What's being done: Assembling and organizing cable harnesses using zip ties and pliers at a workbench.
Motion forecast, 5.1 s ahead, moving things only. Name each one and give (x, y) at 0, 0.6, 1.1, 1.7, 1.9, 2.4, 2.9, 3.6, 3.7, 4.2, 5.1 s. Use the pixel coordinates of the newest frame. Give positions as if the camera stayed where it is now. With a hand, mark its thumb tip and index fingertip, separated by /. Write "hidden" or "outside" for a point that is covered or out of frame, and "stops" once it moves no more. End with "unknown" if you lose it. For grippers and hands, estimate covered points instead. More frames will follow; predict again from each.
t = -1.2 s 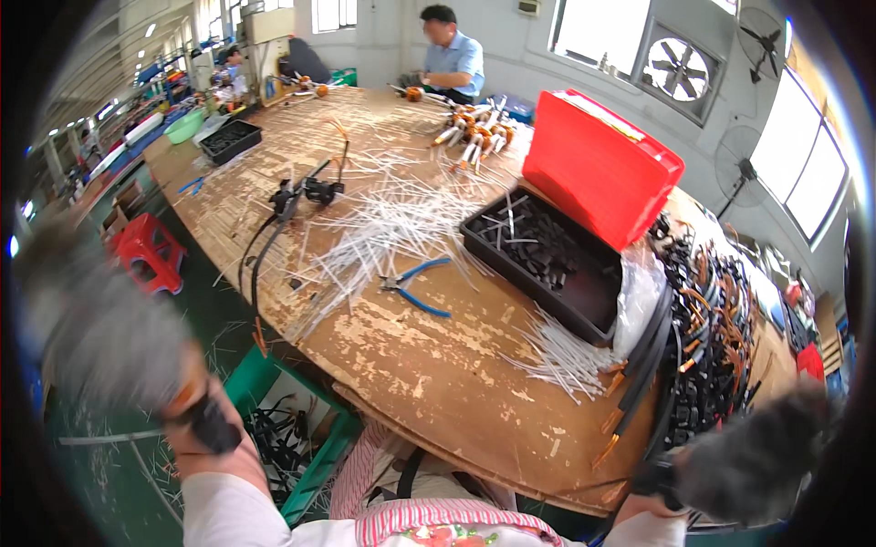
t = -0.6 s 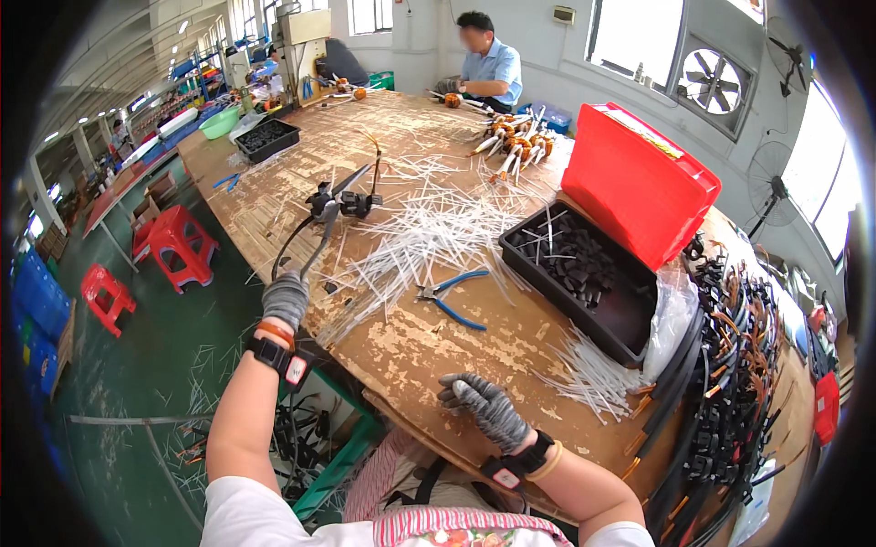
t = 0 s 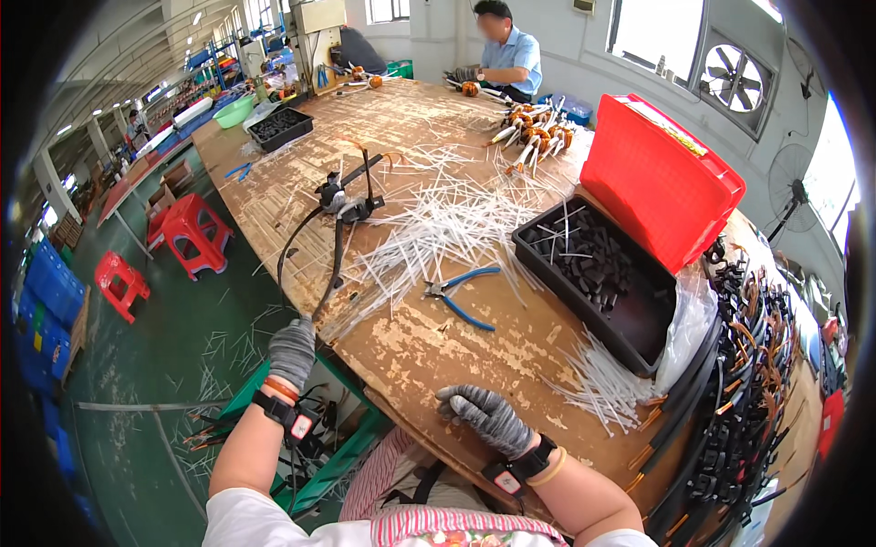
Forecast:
black cable harness with connector block and copper ends: (357, 211) (360, 220) (370, 214) (359, 214) (338, 209) (396, 313) (401, 304) (397, 307) (399, 305) (395, 303) (418, 346)
blue-handled cutting pliers: (454, 293) (454, 293) (454, 293) (454, 293) (454, 293) (454, 293) (454, 293) (453, 294) (453, 312) (437, 315) (437, 335)
left hand: (309, 325)/(302, 318) (301, 364)/(290, 341) (364, 243)/(361, 210) (345, 219)/(346, 204) (331, 229)/(327, 199) (397, 325)/(392, 306) (412, 322)/(389, 292) (402, 313)/(389, 293) (408, 312)/(396, 297) (407, 313)/(391, 297) (402, 343)/(409, 324)
right hand: (456, 404)/(441, 396) (457, 404)/(441, 397) (456, 403)/(440, 398) (459, 395)/(439, 393) (464, 394)/(444, 390) (477, 388)/(462, 378) (476, 327)/(480, 266) (454, 321)/(464, 286) (455, 335)/(466, 297) (436, 335)/(446, 297) (427, 321)/(412, 326)

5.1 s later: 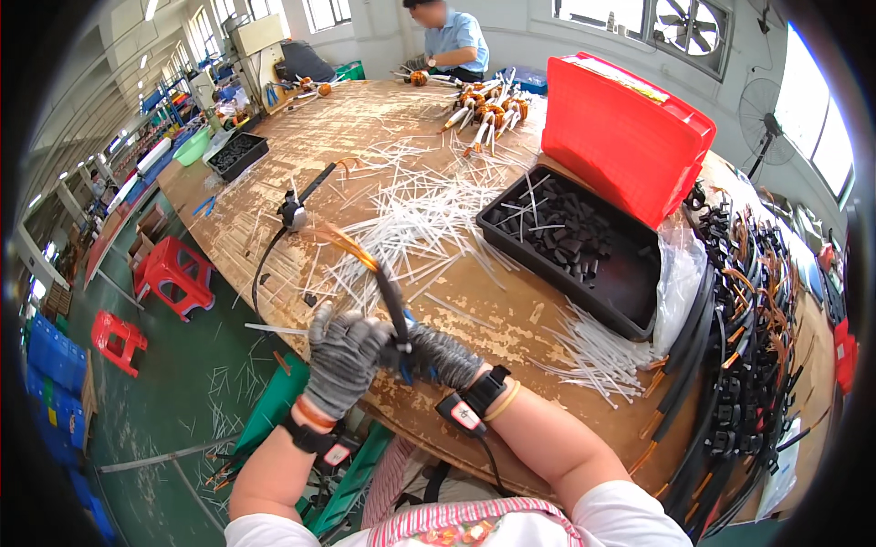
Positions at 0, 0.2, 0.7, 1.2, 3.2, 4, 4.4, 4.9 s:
black cable harness with connector block and copper ends: (393, 353) (379, 372) (371, 353) (357, 325) (333, 334) (822, 332) (821, 375) (790, 365)
blue-handled cutting pliers: (415, 335) (393, 331) (403, 318) (409, 321) (447, 297) stops
left hand: (380, 351)/(382, 330) (383, 376)/(397, 363) (402, 368)/(384, 335) (363, 351)/(345, 325) (346, 343)/(329, 319) (481, 417)/(484, 381) (530, 453)/(542, 428) (514, 458)/(523, 435)
right hand: (400, 324)/(388, 331) (385, 357)/(373, 341) (389, 340)/(382, 318) (420, 340)/(413, 298) (394, 328)/(371, 293) (805, 388)/(805, 382) (823, 376)/(820, 382) (791, 364)/(792, 365)

